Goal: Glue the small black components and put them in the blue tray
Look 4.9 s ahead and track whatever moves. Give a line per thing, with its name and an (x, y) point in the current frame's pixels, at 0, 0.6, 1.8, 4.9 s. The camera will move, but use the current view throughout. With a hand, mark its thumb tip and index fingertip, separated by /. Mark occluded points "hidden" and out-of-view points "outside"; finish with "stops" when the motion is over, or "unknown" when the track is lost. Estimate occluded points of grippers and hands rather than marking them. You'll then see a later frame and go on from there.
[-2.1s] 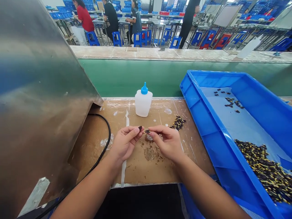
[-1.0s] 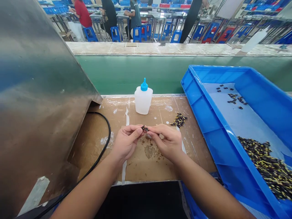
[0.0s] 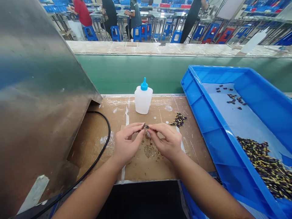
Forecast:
left hand: (144, 130)/(145, 127) (142, 132)/(144, 130) (141, 133)/(144, 131) (138, 126)/(139, 123)
right hand: (150, 130)/(148, 128) (148, 134)/(144, 133) (148, 136)/(145, 137) (205, 190)/(207, 191)

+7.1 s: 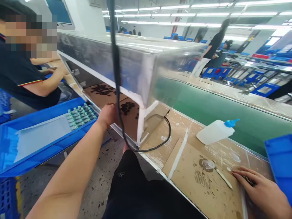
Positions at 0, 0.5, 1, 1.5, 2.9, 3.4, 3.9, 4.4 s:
small dark brown plastic piece: hidden hidden (206, 148) (203, 140) (212, 148) (217, 154) (215, 146) (219, 150)
small black and gold component: hidden hidden (224, 160) (215, 159) (226, 157) (225, 157) (229, 158) (226, 155)
right hand: (234, 174)/(231, 172) (242, 164)/(237, 160) (227, 162)/(224, 160) (218, 161)/(213, 157) (229, 156)/(226, 157) (229, 157)/(225, 157) (233, 159)/(228, 156) (227, 160)/(229, 157)

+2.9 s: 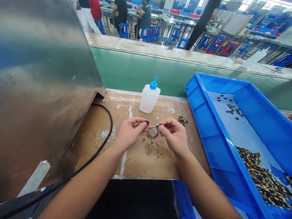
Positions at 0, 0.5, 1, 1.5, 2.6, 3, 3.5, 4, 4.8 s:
small dark brown plastic piece: (147, 122) (151, 126) (146, 121) (149, 124) (150, 126) (150, 126) (151, 124) (149, 125) (149, 127)
small black and gold component: (157, 126) (156, 127) (158, 127) (154, 127) (154, 128) (153, 128) (154, 126) (151, 127) (152, 129)
left hand: (150, 122)/(147, 122) (148, 129)/(151, 128) (148, 123)/(144, 122) (150, 125)/(146, 124) (149, 128)/(148, 127) (150, 128)/(149, 127) (150, 128)/(152, 125) (148, 128)/(151, 128) (148, 129)/(152, 128)
right hand: (158, 125)/(159, 125) (158, 126)/(157, 125) (160, 127)/(158, 124) (157, 131)/(155, 128) (156, 132)/(154, 128) (156, 131)/(153, 129) (157, 131)/(154, 126) (154, 132)/(152, 131) (154, 133)/(151, 133)

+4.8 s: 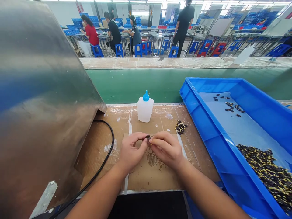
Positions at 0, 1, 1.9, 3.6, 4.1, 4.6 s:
left hand: (147, 139)/(150, 138) (143, 134)/(143, 131) (143, 133)/(143, 130) outside unknown
right hand: (152, 142)/(149, 143) outside (215, 202)/(219, 202) unknown

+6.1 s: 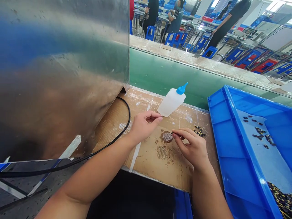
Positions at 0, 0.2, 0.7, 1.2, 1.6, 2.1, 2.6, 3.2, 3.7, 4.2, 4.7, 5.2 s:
small dark brown plastic piece: (162, 117) (162, 117) (168, 121) (172, 124) (172, 125) (174, 126) (172, 127) (172, 126) (171, 127) stops
small black and gold component: (172, 133) (178, 132) (180, 132) (175, 129) (174, 129) (174, 130) (174, 130) (176, 128) (174, 129) stops
left hand: (163, 119)/(162, 117) (163, 118)/(160, 119) (169, 121)/(163, 122) (174, 125)/(168, 125) (173, 126)/(168, 126) (175, 129)/(170, 128) (173, 129)/(169, 128) (169, 129)/(173, 127) (169, 129)/(174, 128) (168, 130)/(174, 130) (168, 132)/(173, 131) (168, 129)/(171, 132)
right hand: (176, 134)/(172, 133) (183, 133)/(182, 133) (182, 133)/(181, 132) (176, 135)/(177, 131) (176, 135)/(177, 131) (175, 135)/(176, 131) (177, 135)/(176, 132) (178, 133)/(178, 132) (176, 135)/(175, 134) (173, 137)/(173, 136) (172, 138)/(173, 137) (175, 136)/(176, 137)

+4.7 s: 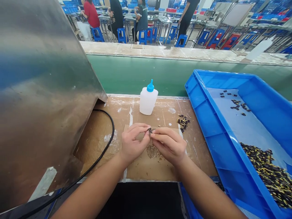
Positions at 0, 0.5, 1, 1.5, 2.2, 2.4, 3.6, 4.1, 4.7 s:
small dark brown plastic piece: (150, 130) (150, 129) (152, 129) (151, 130) (151, 131) (151, 132) (150, 128) (148, 125) (141, 121)
small black and gold component: (151, 132) (153, 131) (154, 130) (153, 132) (153, 133) (153, 134) (153, 131) (150, 127) (143, 125)
left hand: (148, 132)/(152, 131) (147, 130)/(150, 132) (150, 133)/(153, 131) (148, 131)/(152, 133) (148, 132)/(151, 134) (148, 133)/(151, 134) (149, 128)/(151, 129) (148, 123)/(147, 126) (143, 119)/(140, 120)
right hand: (153, 137)/(151, 137) (156, 135)/(154, 136) (156, 133)/(155, 133) (155, 135)/(154, 136) (155, 137)/(154, 137) (155, 136)/(155, 138) (155, 136)/(153, 136) (162, 129)/(160, 129) (169, 133)/(170, 134)

